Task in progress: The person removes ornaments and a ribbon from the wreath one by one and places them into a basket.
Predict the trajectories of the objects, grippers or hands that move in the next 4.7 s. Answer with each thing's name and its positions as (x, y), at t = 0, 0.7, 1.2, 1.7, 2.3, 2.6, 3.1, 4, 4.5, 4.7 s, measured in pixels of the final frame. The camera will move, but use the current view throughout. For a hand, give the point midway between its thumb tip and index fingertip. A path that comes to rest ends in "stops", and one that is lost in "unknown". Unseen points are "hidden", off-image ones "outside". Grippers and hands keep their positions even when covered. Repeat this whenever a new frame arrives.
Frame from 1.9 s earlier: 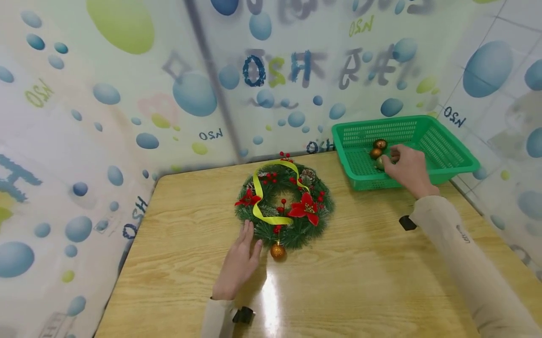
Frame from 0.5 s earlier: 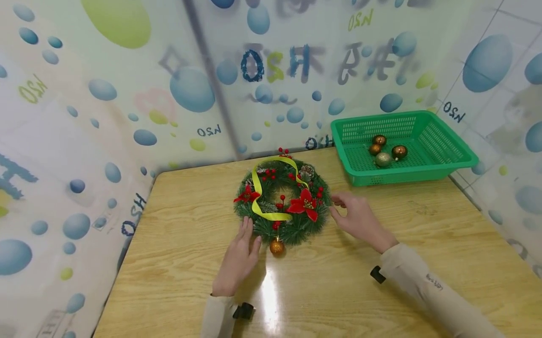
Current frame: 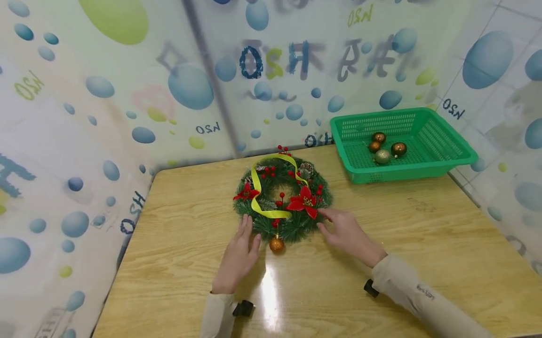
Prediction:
orange ball ornament: (276, 244) (283, 245) (298, 243) (309, 238) (317, 229) (321, 227) (325, 223) (325, 222) (326, 220) (326, 217)
left hand: (251, 225) (255, 229) (264, 236) (273, 240) (281, 241) (285, 241) (289, 241) (237, 213) unknown
right hand: (313, 217) (310, 218) (312, 209) (314, 198) (314, 191) (314, 188) (314, 184) (321, 221) stops

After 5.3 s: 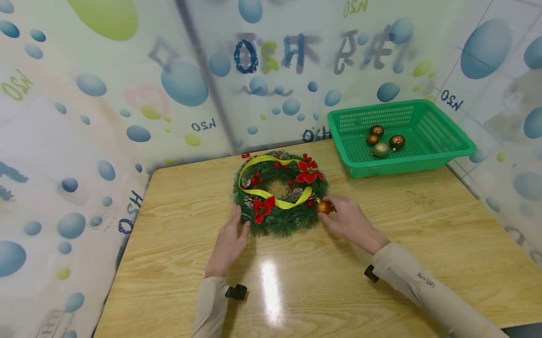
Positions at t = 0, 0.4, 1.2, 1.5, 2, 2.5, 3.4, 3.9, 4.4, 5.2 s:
orange ball ornament: (324, 207) (332, 200) (358, 162) (369, 155) (381, 144) (393, 138) (401, 151) (406, 158) stops
right hand: (316, 209) (323, 202) (352, 162) (363, 154) (376, 144) (387, 139) (397, 131) (343, 138) (295, 153) (250, 194)

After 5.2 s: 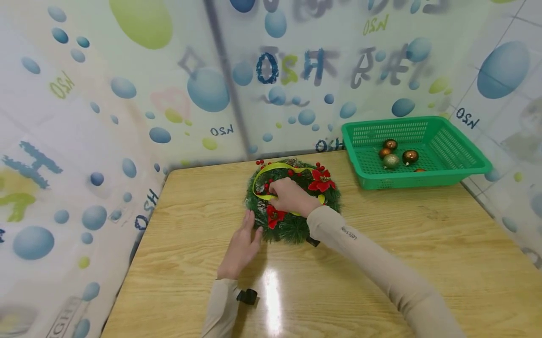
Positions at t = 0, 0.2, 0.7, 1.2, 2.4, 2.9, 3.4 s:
yellow ribbon: (269, 197) (268, 197) (265, 195) (278, 160) (406, 94) (451, 90) (461, 114)
right hand: (264, 198) (261, 202) (262, 199) (272, 161) (405, 92) (452, 86) (467, 97)

